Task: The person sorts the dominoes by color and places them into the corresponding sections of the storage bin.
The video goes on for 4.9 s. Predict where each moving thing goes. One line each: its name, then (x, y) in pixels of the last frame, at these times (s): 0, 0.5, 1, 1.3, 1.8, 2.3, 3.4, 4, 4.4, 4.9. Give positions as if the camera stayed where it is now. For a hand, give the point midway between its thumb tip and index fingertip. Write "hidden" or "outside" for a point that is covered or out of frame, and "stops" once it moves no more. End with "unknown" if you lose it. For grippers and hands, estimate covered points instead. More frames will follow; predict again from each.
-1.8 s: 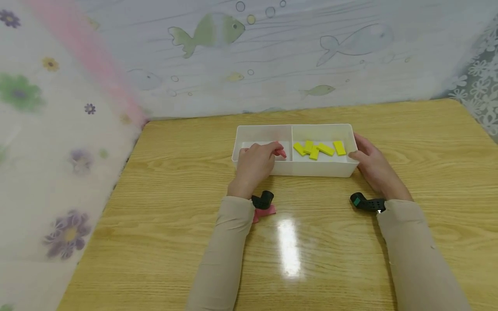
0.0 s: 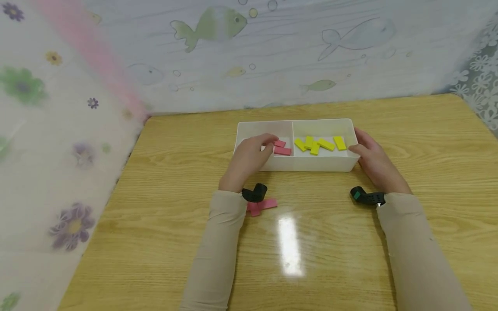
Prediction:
pink domino: (269, 204) (269, 204) (269, 204) (269, 204) (269, 204) (273, 200) (272, 192) (269, 187) (269, 184) (266, 178)
left hand: (274, 142) (276, 140) (264, 158) (265, 171) (275, 197) (274, 201) (270, 196) (268, 192) (267, 187) (265, 179)

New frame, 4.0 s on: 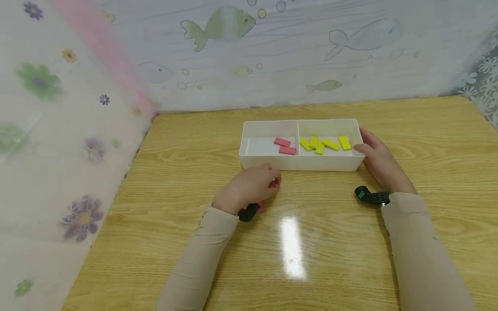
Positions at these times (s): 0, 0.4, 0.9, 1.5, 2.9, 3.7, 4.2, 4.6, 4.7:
pink domino: (274, 185) (273, 182) (271, 176) (267, 164) (265, 149) (265, 143) stops
left hand: (273, 189) (271, 185) (270, 176) (266, 166) (256, 149) (261, 148) (264, 148) stops

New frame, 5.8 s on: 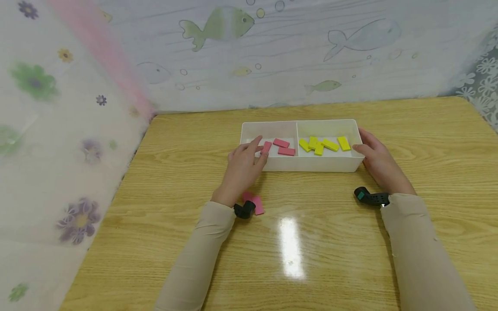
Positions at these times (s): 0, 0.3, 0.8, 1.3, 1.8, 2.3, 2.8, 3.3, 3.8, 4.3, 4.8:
pink domino: (248, 197) (248, 197) (248, 197) (248, 197) (248, 197) (248, 197) (248, 197) (254, 199) (260, 201) stops
pink domino: (258, 205) (258, 205) (258, 205) (258, 205) (258, 205) (258, 205) (258, 205) (261, 206) (265, 207) (267, 204) (269, 203)
left hand: (262, 145) (265, 149) (256, 144) (254, 149) (267, 168) (268, 183) (258, 185) (260, 198) (262, 201) stops

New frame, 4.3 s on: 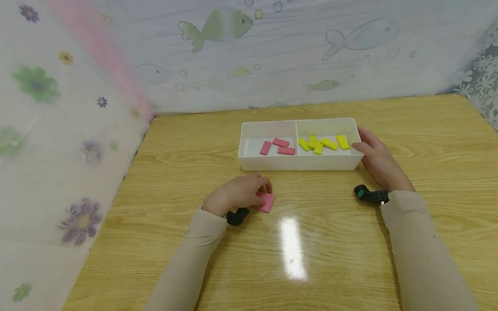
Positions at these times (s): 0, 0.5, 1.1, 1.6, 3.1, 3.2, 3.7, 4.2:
pink domino: (261, 200) (262, 200) (264, 201) (264, 197) (263, 167) (262, 163) (255, 156) (253, 150)
left hand: (265, 197) (264, 198) (271, 204) (269, 202) (265, 170) (264, 167) (257, 162) (254, 159)

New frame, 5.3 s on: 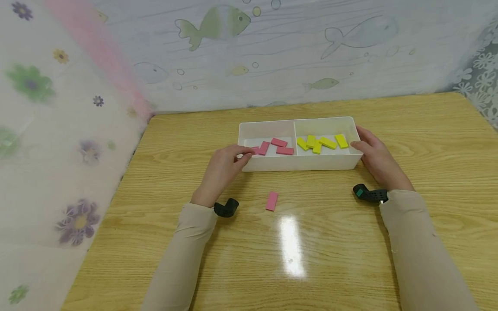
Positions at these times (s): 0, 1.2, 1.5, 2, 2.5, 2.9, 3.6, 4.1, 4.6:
pink domino: (254, 150) (249, 137) (254, 126) (253, 129) (252, 137) stops
left hand: (251, 156) (247, 144) (251, 132) (251, 134) (253, 138) (253, 136) (256, 139) (251, 141) (267, 157)

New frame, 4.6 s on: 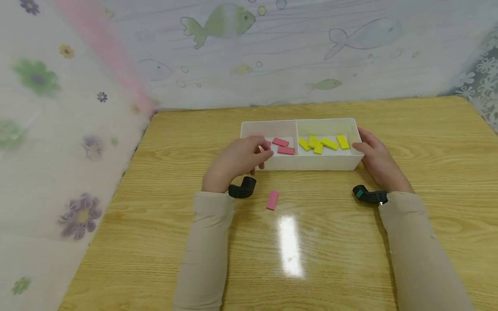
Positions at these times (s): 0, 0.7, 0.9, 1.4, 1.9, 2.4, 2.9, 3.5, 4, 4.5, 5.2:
pink domino: (272, 200) (272, 200) (272, 200) (285, 200) (296, 194) (307, 189) (309, 192) (309, 187) (306, 185) stops
left hand: (269, 156) (280, 177) (280, 180) (291, 187) (303, 190) (307, 191) (307, 193) (310, 193) (307, 192) (308, 191) (309, 183)

